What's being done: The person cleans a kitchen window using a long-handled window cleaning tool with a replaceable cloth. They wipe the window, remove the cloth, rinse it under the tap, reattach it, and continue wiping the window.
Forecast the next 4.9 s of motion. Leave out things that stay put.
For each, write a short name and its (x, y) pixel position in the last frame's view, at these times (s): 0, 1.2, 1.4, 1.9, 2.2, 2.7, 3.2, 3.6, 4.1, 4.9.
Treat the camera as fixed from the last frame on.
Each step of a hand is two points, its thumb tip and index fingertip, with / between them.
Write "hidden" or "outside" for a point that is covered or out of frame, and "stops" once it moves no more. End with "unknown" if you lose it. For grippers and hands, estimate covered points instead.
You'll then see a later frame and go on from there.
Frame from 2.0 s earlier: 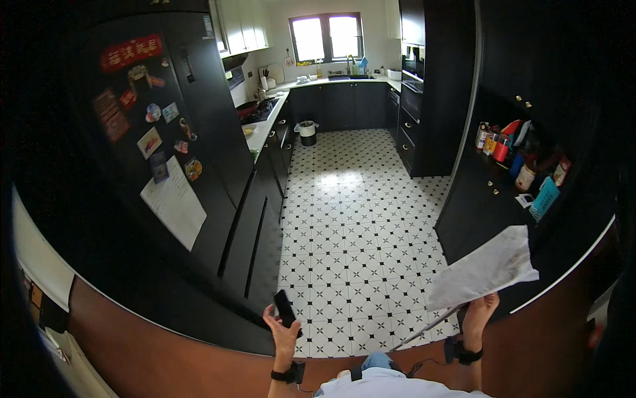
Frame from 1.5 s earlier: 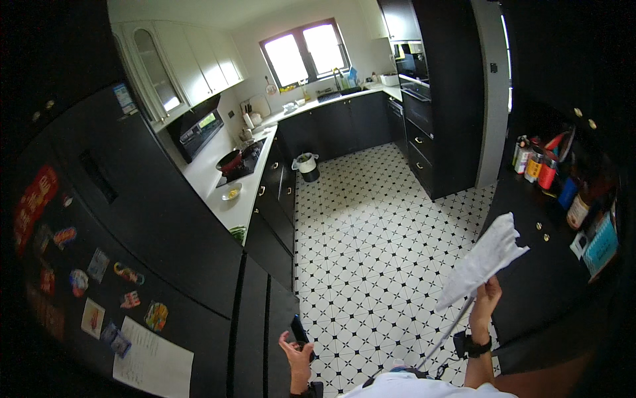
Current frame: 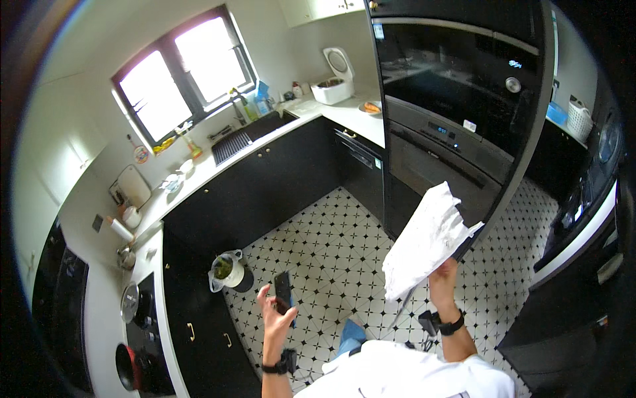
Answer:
long-handled window mop with white cloth: (425, 242) (395, 140) (398, 140) (398, 142) (399, 147) (397, 139) (349, 127) (291, 178) (214, 249) (179, 303)
black smartphone: (283, 294) (392, 125) (396, 126) stops
bowl of sweet potato: (371, 108) (371, 108) (371, 108) (371, 108) (375, 107) (350, 109) (279, 176) (267, 332) outside hidden
left hand: (295, 311)/(269, 288) (392, 138)/(391, 120) (395, 138)/(395, 121) (381, 116)/(372, 116) (370, 114)/(368, 114) (344, 119)/(341, 118) (286, 193)/(274, 197) (290, 340)/(282, 352) outside unknown
right hand: (424, 263)/(424, 254) (386, 145)/(391, 140) (388, 145)/(394, 141) (391, 146)/(399, 142) (392, 148)/(403, 145) (391, 143)/(400, 138) (356, 129)/(354, 127) (302, 181)/(301, 181) (223, 247)/(223, 249) (179, 308)/(179, 304)

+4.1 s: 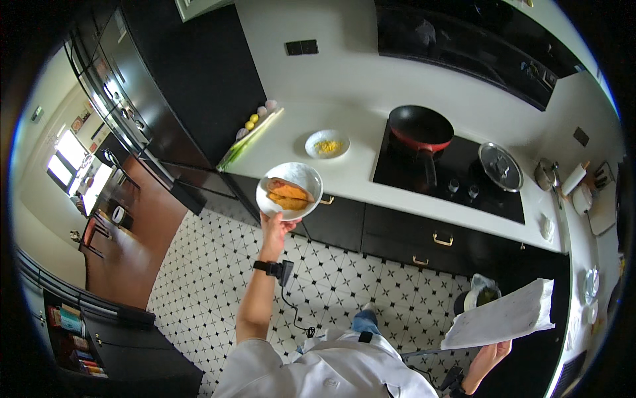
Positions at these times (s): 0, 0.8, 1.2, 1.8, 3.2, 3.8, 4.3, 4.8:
long-handled window mop with white cloth: (502, 318) (479, 246) (454, 232) (448, 241) (491, 295) outside hidden hidden
bowl of sweet potato: (289, 192) (298, 111) (302, 113) (299, 111) hidden hidden hidden hidden
left hand: (281, 211)/(274, 204) (296, 125)/(294, 123) (301, 125)/(298, 125) (298, 124)/(300, 125) (334, 149)/(332, 153) (529, 276)/(528, 279) (583, 310)/(582, 310) (590, 307)/(584, 309)
right hand: (497, 330)/(495, 327) (474, 243)/(478, 244) (448, 236)/(454, 240) (439, 239)/(452, 246) (475, 296)/(483, 294) outside unknown

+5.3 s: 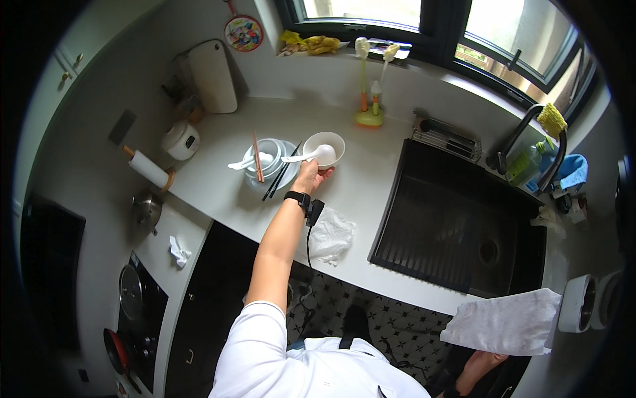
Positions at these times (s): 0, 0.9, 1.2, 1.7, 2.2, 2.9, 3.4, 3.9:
long-handled window mop with white cloth: (503, 323) (198, 360) (173, 362) (141, 364) outside outside outside outside
small white bowl with spoon: (324, 150) outside outside outside outside hidden hidden hidden
left hand: (319, 161)/(325, 155) outside outside outside outside outside (197, 346)/(200, 336) (250, 190)/(256, 192)
right hand: (494, 338)/(510, 330) (207, 368)/(211, 367) (178, 368)/(179, 365) (146, 370)/(145, 366) outside outside outside outside

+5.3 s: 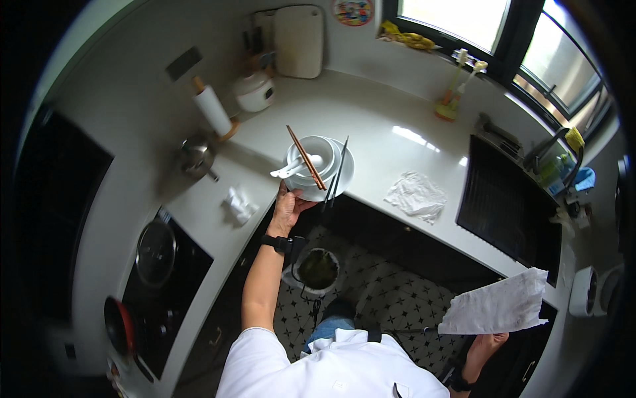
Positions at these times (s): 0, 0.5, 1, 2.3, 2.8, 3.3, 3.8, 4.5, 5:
long-handled window mop with white cloth: (496, 304) (455, 331) (349, 383) outside outside outside (323, 358) (323, 356) (281, 316)
stack of plate and bowls with chopsticks: (317, 167) (242, 327) outside (139, 395) (141, 392) (135, 396) stops
glass pan lid: (156, 253) (156, 253) (156, 253) (156, 253) (156, 253) (156, 253) (156, 253) (148, 261) (112, 324)
left hand: (302, 191)/(295, 171) (243, 338)/(231, 318) outside outside (153, 397)/(148, 394) outside (140, 274)/(140, 269) (143, 250)/(146, 250) (104, 319)/(102, 316)
right hand: (488, 321)/(492, 315) (452, 346)/(452, 347) (360, 390)/(362, 393) outside outside outside (323, 372)/(323, 371) (324, 368)/(324, 363) (290, 330)/(286, 326)

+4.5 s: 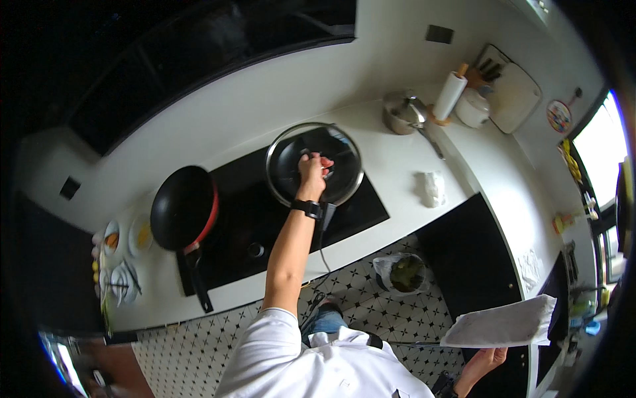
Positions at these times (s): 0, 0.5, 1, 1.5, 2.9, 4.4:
long-handled window mop with white cloth: (501, 325) (486, 289) (482, 281) (479, 281) (514, 356) (533, 300)
glass pan lid: (314, 165) (212, 197) (180, 202) (184, 207) (200, 202) (200, 202)
small steel saucepan with lid: (404, 112) (404, 112) (404, 112) (404, 112) (404, 112) (334, 151)
left hand: (315, 151)/(319, 154) (203, 183)/(202, 178) (170, 193)/(169, 189) (174, 197)/(173, 196) (432, 155)/(424, 161) (342, 180)/(345, 195)
right hand: (495, 336)/(495, 333) (486, 302)/(482, 298) (477, 297)/(475, 294) (475, 296)/(472, 297) (505, 362)/(506, 360) (528, 312)/(529, 308)

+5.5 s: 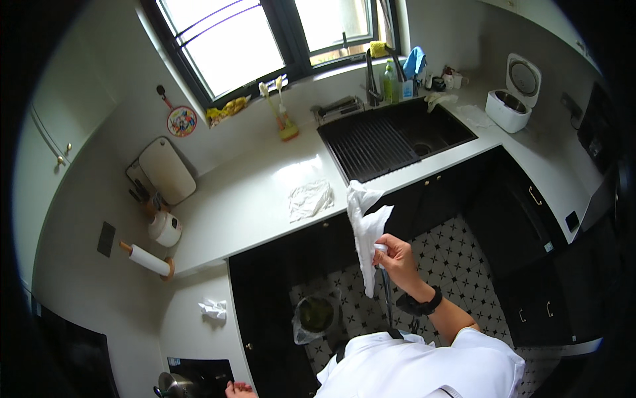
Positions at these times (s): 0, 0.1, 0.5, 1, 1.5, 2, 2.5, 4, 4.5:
long-handled window mop with white cloth: (366, 231) (366, 229) (387, 200) (387, 146) (349, 93) (354, 68) (364, 51) outside outside
left hand: (226, 383)/(231, 378) (248, 359)/(248, 354) (397, 288)/(393, 274) (427, 239)/(430, 215) (383, 131)/(391, 134) (363, 79)/(373, 83) (359, 64)/(375, 70) (375, 70)/(374, 66) (371, 70)/(365, 67)
right hand: (371, 251)/(370, 247) (375, 247)/(374, 242) (400, 218)/(409, 215) (407, 164)/(417, 158) (425, 206)/(429, 186) (466, 217)/(477, 220) (490, 211)/(504, 220) (405, 84)/(402, 95) (381, 89)/(378, 96)

